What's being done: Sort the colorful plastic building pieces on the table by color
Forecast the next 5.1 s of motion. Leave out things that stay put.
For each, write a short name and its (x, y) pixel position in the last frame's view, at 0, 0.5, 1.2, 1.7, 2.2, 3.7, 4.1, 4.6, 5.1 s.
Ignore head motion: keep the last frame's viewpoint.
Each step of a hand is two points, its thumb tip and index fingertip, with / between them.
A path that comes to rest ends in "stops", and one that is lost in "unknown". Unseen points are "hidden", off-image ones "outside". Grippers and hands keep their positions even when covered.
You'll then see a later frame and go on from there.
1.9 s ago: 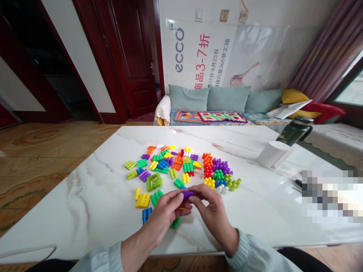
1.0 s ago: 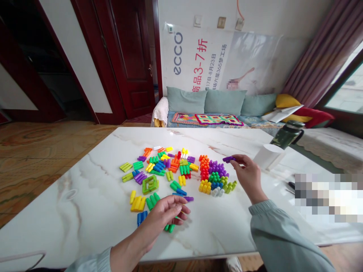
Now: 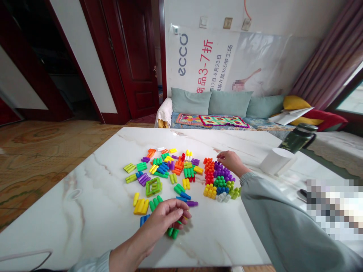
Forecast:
red building piece: (183, 157) (183, 157) (183, 157) (184, 156) (184, 182) (164, 206) (166, 200) (208, 204) (211, 208)
left hand: (187, 210)/(188, 211) (178, 201)/(183, 202) (180, 168)/(187, 160) (189, 164)/(188, 165) (182, 182)/(181, 180) (166, 209)/(171, 203) (173, 199)/(176, 201) (205, 191)/(207, 187) (208, 194)/(212, 194)
right hand: (220, 158)/(217, 158) (187, 214)/(182, 210) (185, 223)/(178, 220) (185, 226)/(180, 227) (189, 207)/(190, 208) (188, 224)/(183, 228) (215, 209)/(213, 212) (231, 202)/(230, 195) (234, 200)/(230, 197)

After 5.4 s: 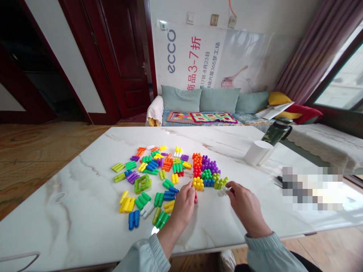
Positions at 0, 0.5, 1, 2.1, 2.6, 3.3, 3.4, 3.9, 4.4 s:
red building piece: (196, 198) (196, 195) (195, 194) (194, 188) (196, 180) (188, 179) (188, 188) (183, 212) (202, 175)
bunch of yellow building pieces: (198, 184) (198, 183) (197, 183) (209, 190) stops
left hand: (195, 186)/(199, 189) (195, 185)/(200, 183) (193, 184)/(199, 181) (194, 181)/(196, 181) (195, 183)/(201, 179) (189, 180)/(189, 176) (189, 190)/(187, 187) (184, 218)/(180, 207) (184, 253)/(191, 244)
right hand: (231, 191)/(226, 188) (205, 186)/(197, 177) (202, 184)/(196, 179) (219, 188)/(214, 181) (181, 240)/(177, 244) (195, 212)/(194, 211) (198, 208)/(201, 200) (185, 216)/(183, 210) (207, 174)/(204, 172)

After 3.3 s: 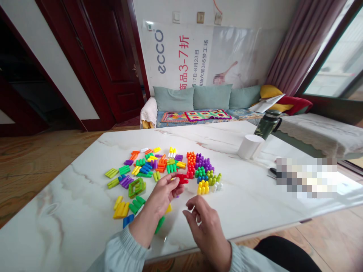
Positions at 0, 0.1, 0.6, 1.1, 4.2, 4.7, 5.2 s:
red building piece: (181, 179) (182, 188) (177, 212) (196, 174) (191, 179) stops
bunch of blue building pieces: (202, 179) (202, 179) (202, 179) (202, 179) (228, 184) stops
left hand: (181, 179)/(182, 175) (181, 190)/(180, 186) (176, 218)/(173, 207) (177, 252)/(184, 243) unknown
right hand: (187, 211)/(186, 210) (190, 207)/(193, 198) (177, 216)/(174, 210) (200, 172)/(197, 170) (234, 185)/(228, 184) (234, 186)/(227, 178) (211, 203)/(207, 205)

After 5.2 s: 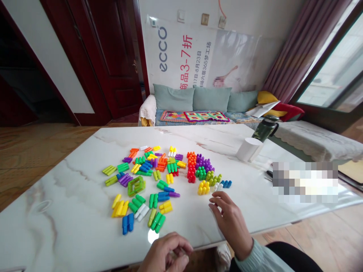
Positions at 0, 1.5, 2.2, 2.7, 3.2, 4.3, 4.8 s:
bunch of yellow building pieces: (204, 187) (197, 185) (195, 185) stops
left hand: (187, 261)/(192, 255) (195, 200)/(192, 185) (192, 196)/(191, 182) (190, 197)/(191, 181) (167, 262)/(167, 263) (147, 235)/(145, 248) (145, 234)/(144, 247)
right hand: (213, 203)/(208, 205) (201, 187)/(197, 174) (202, 187)/(196, 176) (199, 186)/(196, 176) (180, 222)/(176, 221) (167, 194)/(165, 196) (157, 175)/(155, 174)

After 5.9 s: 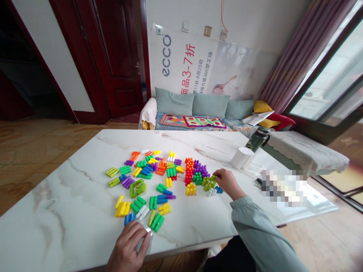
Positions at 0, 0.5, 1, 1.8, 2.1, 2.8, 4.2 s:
blue building piece: (147, 170) (147, 170) (147, 170) (147, 170) (150, 171) (159, 180) (222, 195)
left hand: (148, 232)/(148, 239) (148, 232)/(148, 241) (147, 233)/(147, 244) (143, 178)/(145, 170) (149, 175)/(151, 167) (160, 181)/(162, 175) (158, 225)/(160, 218)

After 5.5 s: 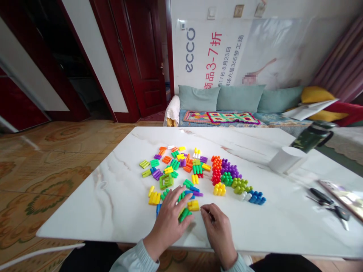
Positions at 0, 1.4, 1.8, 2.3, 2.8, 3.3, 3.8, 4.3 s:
yellow building piece: (193, 206) (193, 206) (198, 209) (208, 207) (226, 207) (222, 195) (218, 194) (218, 194)
green and lime building piece: (184, 215) (172, 196) (170, 200) (167, 205) stops
left hand: (190, 214)/(193, 197) (183, 207)/(192, 203) (193, 196)/(202, 195) (190, 213)/(196, 203) stops
right hand: (203, 209)/(200, 212) (205, 209)/(202, 211) (198, 214)/(197, 200) (212, 208)/(207, 209) (228, 205)/(226, 204) (225, 197)/(224, 194) (225, 196)/(224, 193) (196, 211)/(192, 210)

